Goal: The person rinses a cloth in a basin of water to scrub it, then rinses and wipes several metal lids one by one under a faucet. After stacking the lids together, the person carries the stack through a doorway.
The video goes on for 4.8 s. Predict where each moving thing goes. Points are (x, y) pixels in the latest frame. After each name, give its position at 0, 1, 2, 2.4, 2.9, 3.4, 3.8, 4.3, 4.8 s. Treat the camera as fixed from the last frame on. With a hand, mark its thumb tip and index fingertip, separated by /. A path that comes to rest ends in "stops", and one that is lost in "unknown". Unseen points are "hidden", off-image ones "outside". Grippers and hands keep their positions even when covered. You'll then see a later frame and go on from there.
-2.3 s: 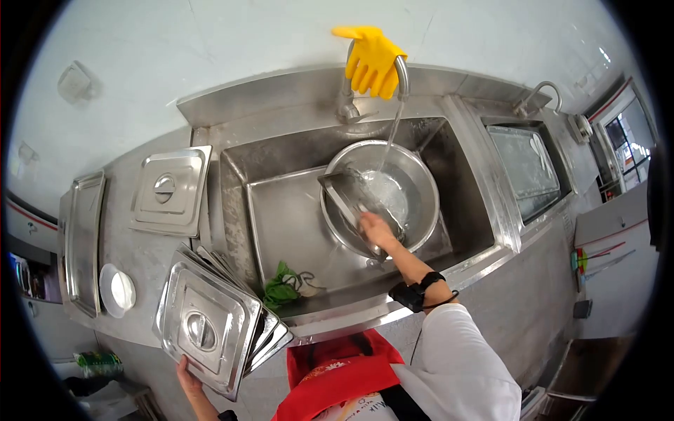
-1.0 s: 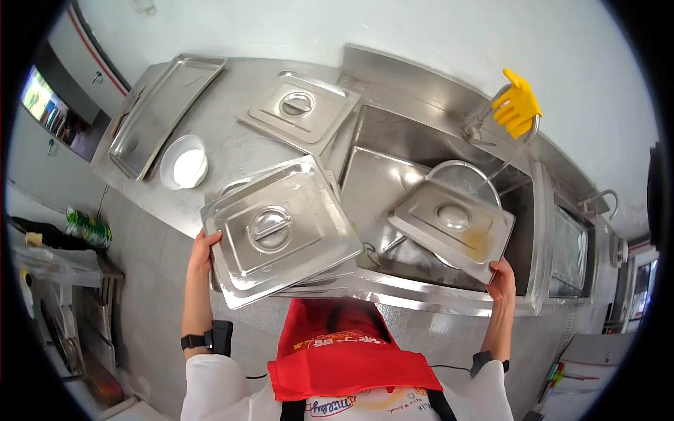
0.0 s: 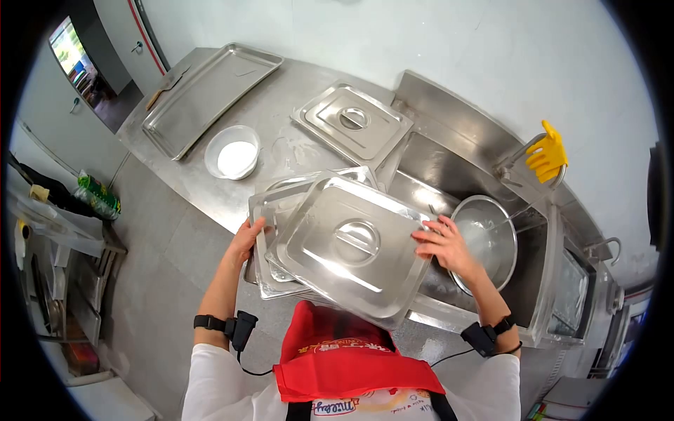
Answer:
stack of steel lids: (300, 234) (323, 233) (311, 234) (314, 237) (310, 238) (320, 232) (326, 229) (318, 231) (319, 233)
rectangular steel lid: (354, 244) (317, 218) (298, 218) (299, 220) (294, 221) (304, 213) stops
rectangular steel lid: (353, 122) (353, 122) (471, 233) (459, 239) (483, 238) (506, 247) (500, 219) (489, 246) (505, 245)
left hand: (264, 219)/(265, 216) (267, 243)/(263, 225) (266, 251)/(265, 239) (280, 250)/(277, 240) (270, 248)/(267, 243) (272, 247)/(266, 242) (278, 247)/(272, 241) (270, 248)/(265, 241) (265, 248)/(263, 244)
right hand: (429, 252)/(421, 250) (390, 150)/(390, 149) (488, 265)/(483, 263) (473, 267)/(468, 271) (502, 266)/(503, 265) (521, 256)/(525, 252) (522, 214)/(523, 209) (501, 263)/(500, 260) (522, 251)/(522, 246)

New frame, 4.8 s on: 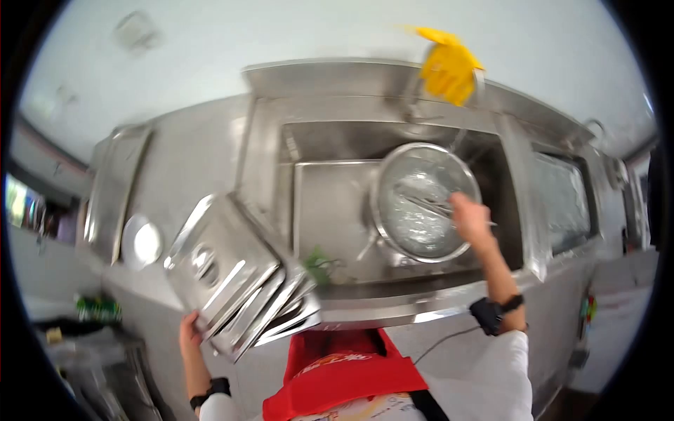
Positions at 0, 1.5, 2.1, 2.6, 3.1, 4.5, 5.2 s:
stack of steel lids: (236, 276) (245, 286) (206, 262) (168, 241) (189, 267) (187, 253) (192, 252)
rectangular steel lid: (437, 206) (233, 268) (192, 244) (172, 255) (198, 289) (198, 284) (202, 274)
left hand: (195, 313)/(194, 309) (199, 301)/(202, 294) (165, 288)/(164, 276) (144, 293)/(139, 285) (167, 306)/(161, 292) (172, 306)/(167, 298) (162, 292)/(161, 283)
right hand: (459, 210)/(456, 203) (296, 262)/(317, 246) (260, 236)/(273, 219) (244, 239)/(266, 184) (246, 245)/(251, 210) (263, 222)/(253, 205) (265, 213)/(255, 213)

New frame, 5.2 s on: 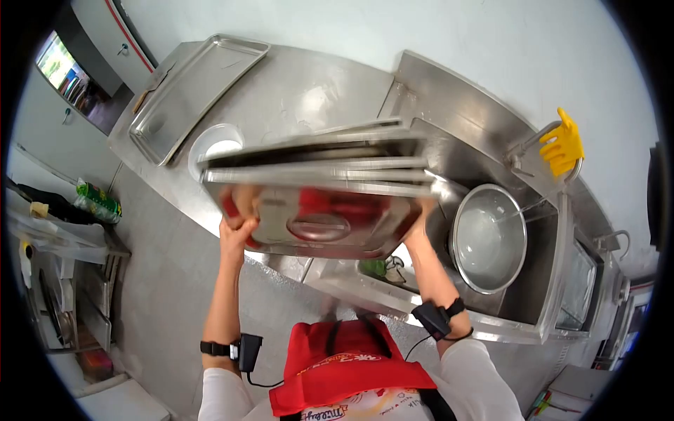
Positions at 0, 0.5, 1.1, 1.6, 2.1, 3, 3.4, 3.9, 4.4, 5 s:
stack of steel lids: (319, 192) (373, 226) (481, 371) outside outside hidden hidden hidden hidden hidden
rectangular steel lid: (319, 220) (374, 229) (484, 367) outside outside hidden hidden hidden hidden hidden
left hand: (256, 221)/(252, 210) (313, 220)/(308, 216) (472, 346)/(461, 348) outside outside unknown
right hand: (414, 189)/(398, 184) (452, 215)/(434, 217) (506, 389)/(500, 379) unknown

